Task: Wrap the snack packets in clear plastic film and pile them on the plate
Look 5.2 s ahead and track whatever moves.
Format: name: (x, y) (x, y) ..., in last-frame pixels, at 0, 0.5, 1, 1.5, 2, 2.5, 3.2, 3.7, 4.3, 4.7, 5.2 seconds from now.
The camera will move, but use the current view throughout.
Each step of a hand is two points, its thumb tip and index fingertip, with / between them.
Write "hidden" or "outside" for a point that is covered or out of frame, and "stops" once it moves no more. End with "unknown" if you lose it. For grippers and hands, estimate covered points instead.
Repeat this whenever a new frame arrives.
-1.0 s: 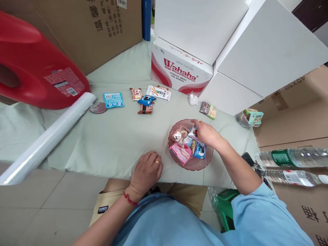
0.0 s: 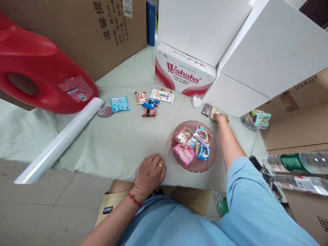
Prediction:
pink translucent plate: (194, 146) (194, 146) (194, 146) (194, 146) (194, 146) (194, 146) (233, 124) stops
green-edged cracker packet: (218, 119) (221, 135) (188, 157) (192, 158) (166, 190) (160, 161) (159, 155) (161, 152) (164, 156) (166, 157) (165, 159)
dark brown snack packet: (207, 110) (207, 110) (207, 110) (207, 110) (207, 110) (207, 110) (207, 110) (206, 109) (194, 150) (199, 153) (199, 153)
clear plastic film sheet: hidden hidden hidden hidden (167, 192) (161, 161) (158, 157) (161, 153) (165, 156) (166, 157) (171, 160)
left hand: (163, 163)/(166, 162) (163, 163)/(166, 163) (162, 163)/(165, 164) (164, 164)/(167, 162) (164, 187)/(168, 177) (150, 167)/(156, 163) (154, 164)/(153, 151) (154, 159)/(157, 151) (159, 148)/(161, 142) (164, 158)/(163, 150) (139, 146)/(135, 141)

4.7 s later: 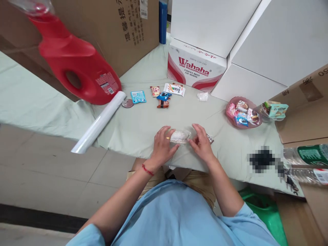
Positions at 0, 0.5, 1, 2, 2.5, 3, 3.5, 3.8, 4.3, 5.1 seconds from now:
dark brown snack packet: (209, 139) (209, 139) (209, 139) (211, 138) (212, 138) (224, 136) (200, 152) (188, 144) (197, 147) (203, 151)
clear plastic film sheet: (179, 137) (184, 141) (179, 145) (183, 137) (174, 140) stops
clear plastic film sheet: hidden hidden hidden hidden (212, 138) (224, 136) (200, 153) (195, 147) (203, 147) (203, 149)
left hand: (176, 143)/(176, 135) (155, 130)/(152, 126) (161, 126)/(158, 129) (171, 137)/(173, 138) (150, 158)/(150, 161) (182, 154)/(186, 154) (195, 144)/(196, 143) (191, 141)/(186, 144) (199, 156)/(193, 136) (202, 134)/(199, 142)
right hand: (190, 139)/(189, 128) (202, 146)/(199, 147) (206, 160)/(201, 162) (201, 130)/(198, 131) (215, 134)/(214, 130) (231, 140)/(226, 139) (210, 144)/(202, 147) (201, 154)/(199, 147) (219, 147)/(216, 147) (208, 153)/(206, 151)

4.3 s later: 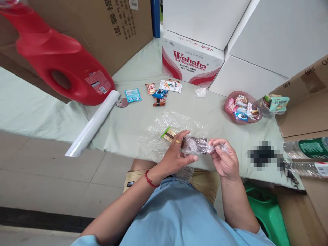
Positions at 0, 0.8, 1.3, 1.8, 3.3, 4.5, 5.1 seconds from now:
dark brown snack packet: (195, 146) (201, 149) (209, 153) (200, 138) (232, 139) (229, 139) (187, 136)
clear plastic film sheet: (201, 146) (200, 148) (212, 150) (210, 150) (202, 79) (203, 92) (200, 91)
left hand: (197, 155)/(191, 134) (199, 132)/(196, 140) (193, 130)/(194, 132) (209, 139)/(208, 140) (207, 75)/(205, 79) (206, 83)/(201, 76) (154, 141)/(158, 132)
right hand: (217, 145)/(214, 145) (206, 151)/(204, 149) (225, 140)/(223, 143) (226, 138)/(224, 142) (234, 140)/(231, 139) (231, 139)/(230, 136) (189, 132)/(185, 128)

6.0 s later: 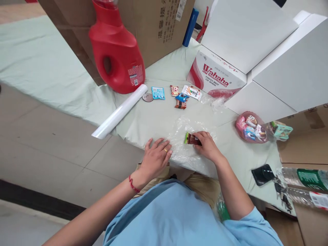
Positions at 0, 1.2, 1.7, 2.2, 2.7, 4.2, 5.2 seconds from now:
dark brown snack packet: (195, 139) (198, 138) (198, 138) (198, 138) (197, 138) (195, 137) (187, 134)
clear plastic film sheet: (191, 142) (193, 143) (195, 135) (191, 131) (192, 133) (198, 139) (184, 135)
left hand: (170, 151)/(173, 149) (171, 154)/(181, 148) (177, 130)/(172, 135) (166, 117)/(165, 112) (192, 144)/(197, 139) (200, 150)/(202, 143) (187, 150)/(194, 139)
right hand: (196, 145)/(192, 135) (202, 174)/(203, 159) (215, 145)/(210, 145) (217, 125)/(214, 124) (197, 125)/(196, 125) (204, 148)/(198, 146) (189, 130)/(187, 133)

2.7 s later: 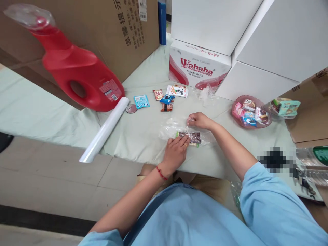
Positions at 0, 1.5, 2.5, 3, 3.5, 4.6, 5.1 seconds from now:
green-edged cracker packet: (179, 137) (177, 138) (174, 138) (175, 140) (190, 142) (241, 109) (241, 109)
dark brown snack packet: (190, 138) (187, 138) (177, 137) (183, 138) (184, 146) hidden hidden
clear plastic film sheet: (186, 134) (191, 139) (177, 138) (181, 139) (190, 142) (241, 109) (241, 109)
clear bowl of snack packs: (284, 109) (284, 109) (284, 109) (284, 109) (284, 109) (284, 108) (284, 100)
left hand: (185, 146)/(191, 140) (194, 151)/(195, 143) (181, 153)/(185, 140) (166, 144)/(166, 140) (188, 145)/(184, 135) (175, 148)/(179, 147) unknown
right hand: (188, 125)/(188, 124) (197, 149)/(190, 148) (180, 132)/(178, 135) (172, 147)/(175, 138) (200, 136)/(197, 135) (278, 104)/(272, 105) (281, 106)/(283, 102)

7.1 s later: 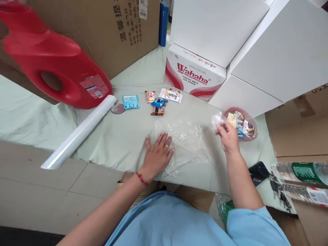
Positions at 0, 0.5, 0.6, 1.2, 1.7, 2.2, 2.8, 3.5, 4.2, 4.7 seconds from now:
clear plastic film sheet: (183, 145) (185, 150) (185, 153) stops
crumpled wad of film: (218, 122) (201, 102) stops
white biscuit stick packet: (171, 95) (171, 95) (171, 95) (171, 95) (174, 100) (185, 141) (180, 150) (176, 152) stops
red and beige snack packet: (174, 90) (174, 90) (174, 90) (174, 90) (174, 90) (174, 90) (174, 90) (173, 93) (184, 150) (182, 151)
left hand: (172, 149)/(173, 137) (175, 154)/(175, 140) (174, 155)/(176, 141) (169, 157)/(171, 140) (169, 157)/(171, 140) (170, 157)/(171, 140) (169, 158)/(170, 139) (166, 154)/(170, 140) stops
right hand: (215, 125)/(213, 124) (195, 136)/(199, 127) (200, 140)/(200, 134) (198, 120)/(198, 121) (178, 105)/(182, 101) (190, 143)/(191, 141) (183, 155)/(183, 146) (176, 93)/(180, 88) (191, 158)/(184, 149) (185, 156)/(180, 146)

